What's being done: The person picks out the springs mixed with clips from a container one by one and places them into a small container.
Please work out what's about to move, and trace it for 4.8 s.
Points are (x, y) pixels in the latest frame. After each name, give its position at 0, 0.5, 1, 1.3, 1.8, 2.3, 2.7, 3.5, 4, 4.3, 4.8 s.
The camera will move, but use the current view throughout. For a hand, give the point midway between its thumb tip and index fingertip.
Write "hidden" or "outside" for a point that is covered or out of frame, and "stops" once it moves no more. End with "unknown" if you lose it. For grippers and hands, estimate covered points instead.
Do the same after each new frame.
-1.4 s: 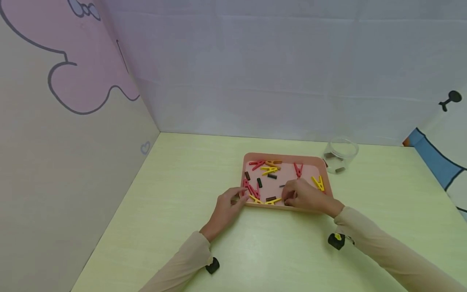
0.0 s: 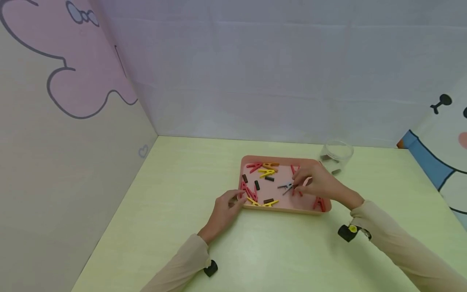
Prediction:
small black spring: (294, 187) (303, 177) (309, 171) (313, 169) (318, 164) (323, 158) (328, 154) (336, 151) hidden hidden hidden
right hand: (293, 188) (302, 179) (308, 173) (312, 171) (316, 166) (322, 159) (326, 154) (332, 153) (333, 153) (327, 154) (316, 160)

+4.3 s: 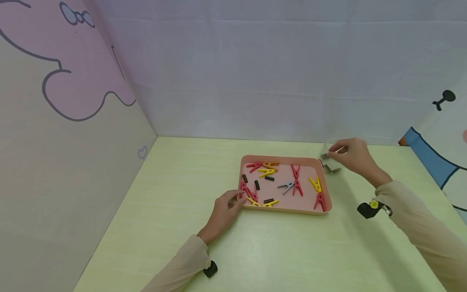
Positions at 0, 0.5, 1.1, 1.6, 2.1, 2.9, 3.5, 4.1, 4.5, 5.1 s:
small black spring: (269, 178) (269, 178) (269, 178) (269, 178) (269, 178) (269, 178) (268, 178) (266, 177) (270, 176) (279, 173)
right hand: (327, 154) (316, 159) (304, 165) (296, 169) (284, 172) (271, 176) (267, 177) (263, 181) (268, 179) (274, 176)

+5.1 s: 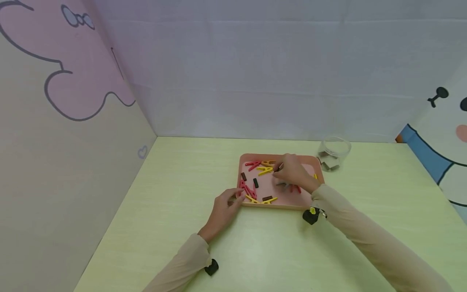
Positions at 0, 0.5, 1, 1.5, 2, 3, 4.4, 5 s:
small black spring: (277, 170) (283, 169) (290, 166) (296, 163) (304, 159) (320, 150) (338, 146) hidden
right hand: (272, 174) (281, 171) (286, 168) (292, 165) (300, 161) (318, 151) (335, 147) (341, 147)

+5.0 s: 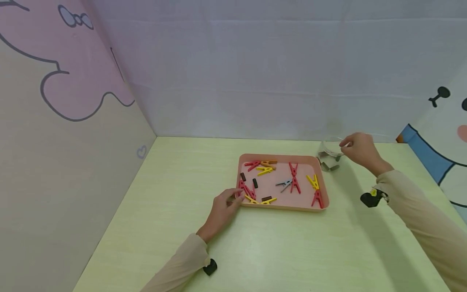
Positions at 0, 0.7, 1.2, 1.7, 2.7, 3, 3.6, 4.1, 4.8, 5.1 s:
right hand: (341, 147) (331, 148) (319, 153) (313, 159) (291, 174) (285, 177) (273, 187) (268, 193) (260, 198) (260, 198)

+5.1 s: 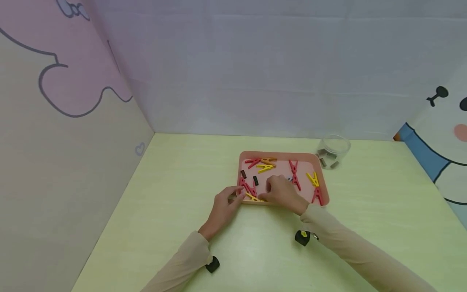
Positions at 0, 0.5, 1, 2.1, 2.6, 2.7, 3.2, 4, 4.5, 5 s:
small black spring: (263, 195) (265, 193) (273, 188) (292, 180) (301, 175) (302, 174) (310, 168) (324, 152) (329, 146) (333, 142)
right hand: (261, 196) (263, 194) (269, 189) (289, 183) (297, 177) (299, 176) (307, 171) (322, 154) (325, 148) (329, 146)

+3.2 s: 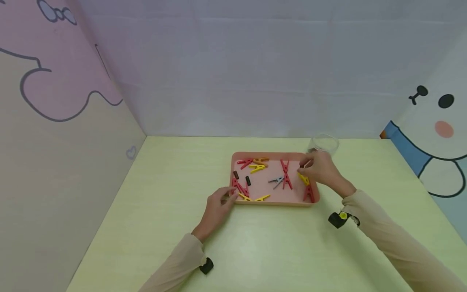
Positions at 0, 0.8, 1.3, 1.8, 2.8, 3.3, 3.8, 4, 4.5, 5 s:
small black spring: (301, 167) (313, 151) (318, 145) (322, 141) hidden hidden hidden hidden hidden hidden
right hand: (298, 169) (312, 153) (314, 147) (318, 144) (324, 146) (315, 146) (304, 151) (299, 153) (286, 161) (272, 166)

